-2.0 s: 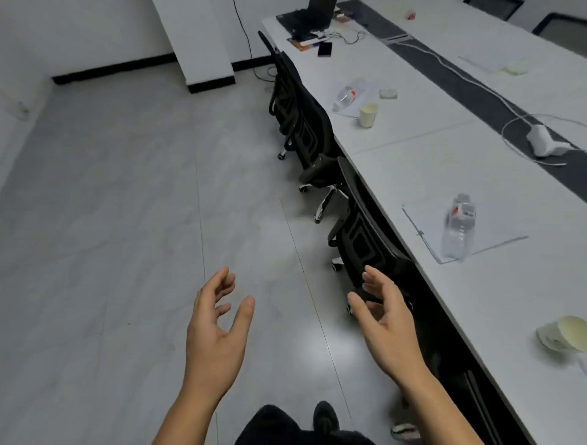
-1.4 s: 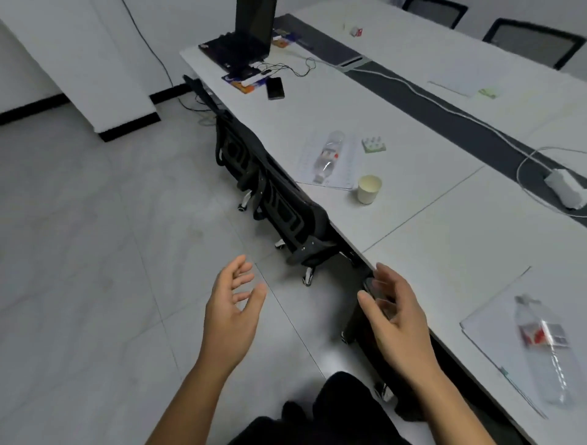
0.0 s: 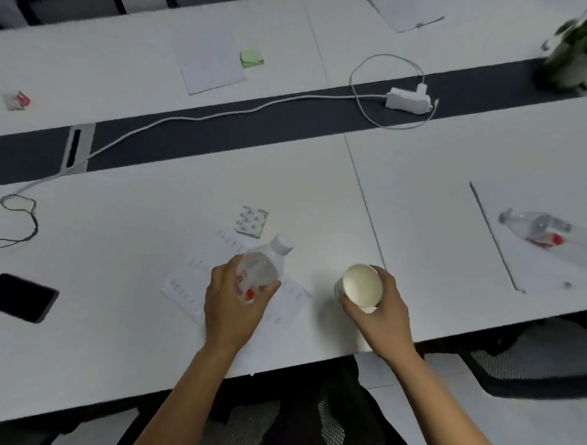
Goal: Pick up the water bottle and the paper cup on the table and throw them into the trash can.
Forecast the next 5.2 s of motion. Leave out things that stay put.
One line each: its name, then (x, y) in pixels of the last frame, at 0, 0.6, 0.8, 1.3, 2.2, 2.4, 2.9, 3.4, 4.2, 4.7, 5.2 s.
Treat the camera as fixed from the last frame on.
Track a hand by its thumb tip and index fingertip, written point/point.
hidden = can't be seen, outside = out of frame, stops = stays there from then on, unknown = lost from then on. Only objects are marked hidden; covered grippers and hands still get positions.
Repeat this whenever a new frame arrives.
clear water bottle with red label: (260, 267) outside outside outside hidden outside outside outside outside outside outside
white paper cup: (360, 287) outside outside outside hidden hidden outside outside outside outside outside
left hand: (278, 283)/(247, 257) outside outside outside outside outside outside outside outside outside outside
right hand: (341, 295)/(366, 267) outside outside outside unknown

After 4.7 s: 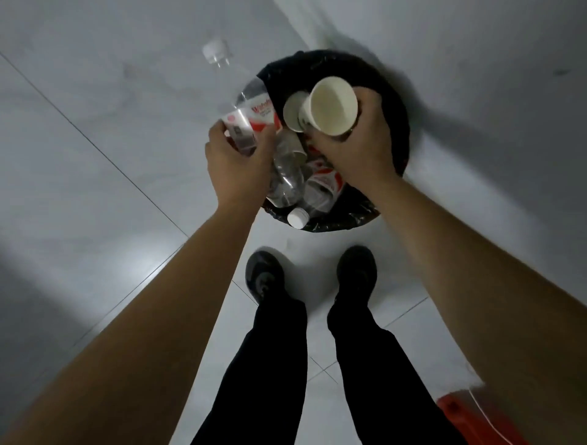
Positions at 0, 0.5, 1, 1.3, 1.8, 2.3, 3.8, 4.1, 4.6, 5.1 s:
clear water bottle with red label: (252, 119) (279, 137) stops
white paper cup: (328, 107) (298, 123) (298, 123) (298, 123) hidden hidden hidden hidden hidden hidden
left hand: (271, 128)/(235, 122) (255, 148)/(217, 139) unknown
right hand: (309, 132)/(347, 103) (354, 158)/(365, 130) unknown

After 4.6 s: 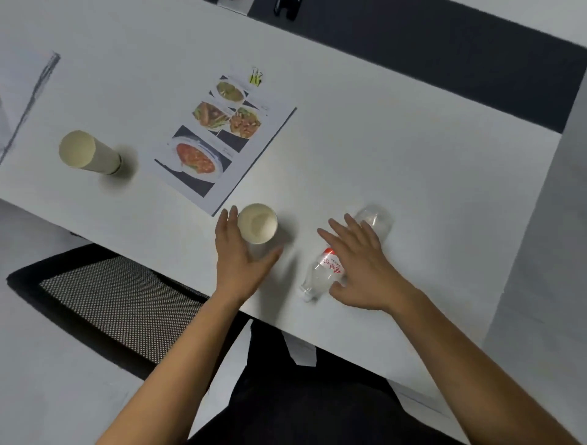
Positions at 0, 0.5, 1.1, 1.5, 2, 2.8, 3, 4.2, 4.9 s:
clear water bottle with red label: (344, 254) (322, 208) outside outside outside outside outside outside outside
white paper cup: (258, 226) (183, 205) (202, 306) outside outside hidden outside outside outside
left hand: (281, 246)/(236, 209) (209, 218)/(154, 176) (217, 368)/(184, 264) outside outside unknown
right hand: (337, 279)/(322, 230) (302, 234)/(336, 191) outside outside outside unknown

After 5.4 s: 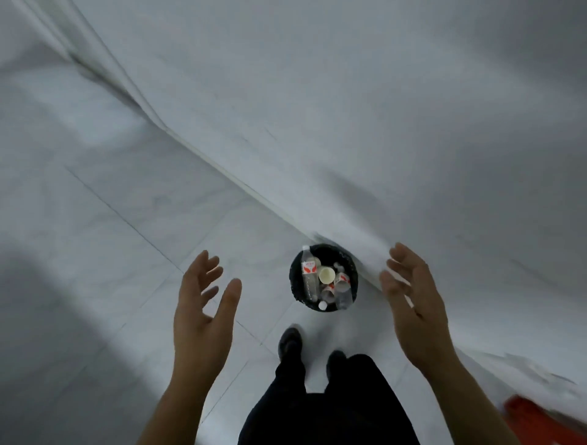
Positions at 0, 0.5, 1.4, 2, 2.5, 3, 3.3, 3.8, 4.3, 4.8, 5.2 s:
left hand: (239, 280)/(212, 253) outside unknown
right hand: (387, 278)/(393, 249) (434, 432)/(415, 371) unknown

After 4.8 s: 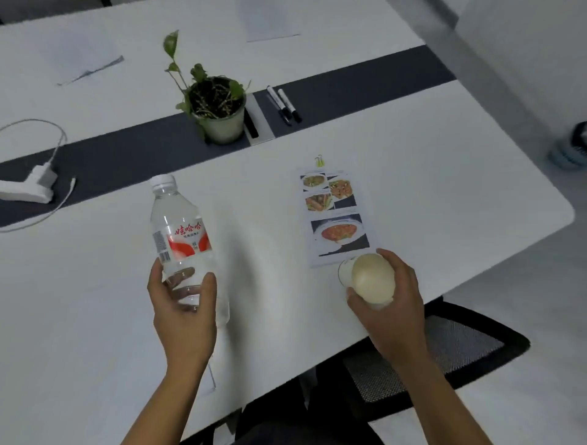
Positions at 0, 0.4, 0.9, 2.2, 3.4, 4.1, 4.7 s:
clear water bottle with red label: (188, 250) (401, 273) outside outside outside outside outside
white paper cup: (369, 278) (584, 435) outside outside outside outside outside
left hand: (208, 278)/(166, 256) (416, 315)/(371, 261) outside outside outside outside outside
right hand: (347, 294)/(376, 253) (545, 430)/outside outside outside outside outside outside

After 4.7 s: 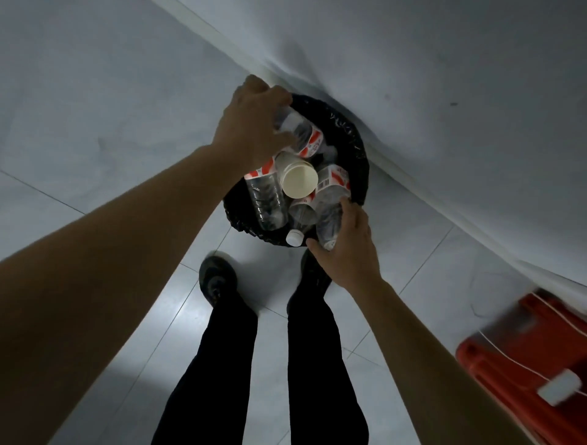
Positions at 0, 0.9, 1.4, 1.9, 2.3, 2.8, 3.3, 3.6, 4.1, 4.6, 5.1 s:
clear water bottle with red label: (299, 134) (272, 144) (272, 144) (272, 144) hidden hidden hidden hidden hidden hidden hidden
left hand: (295, 135)/(287, 100) (254, 174)/(231, 131) unknown

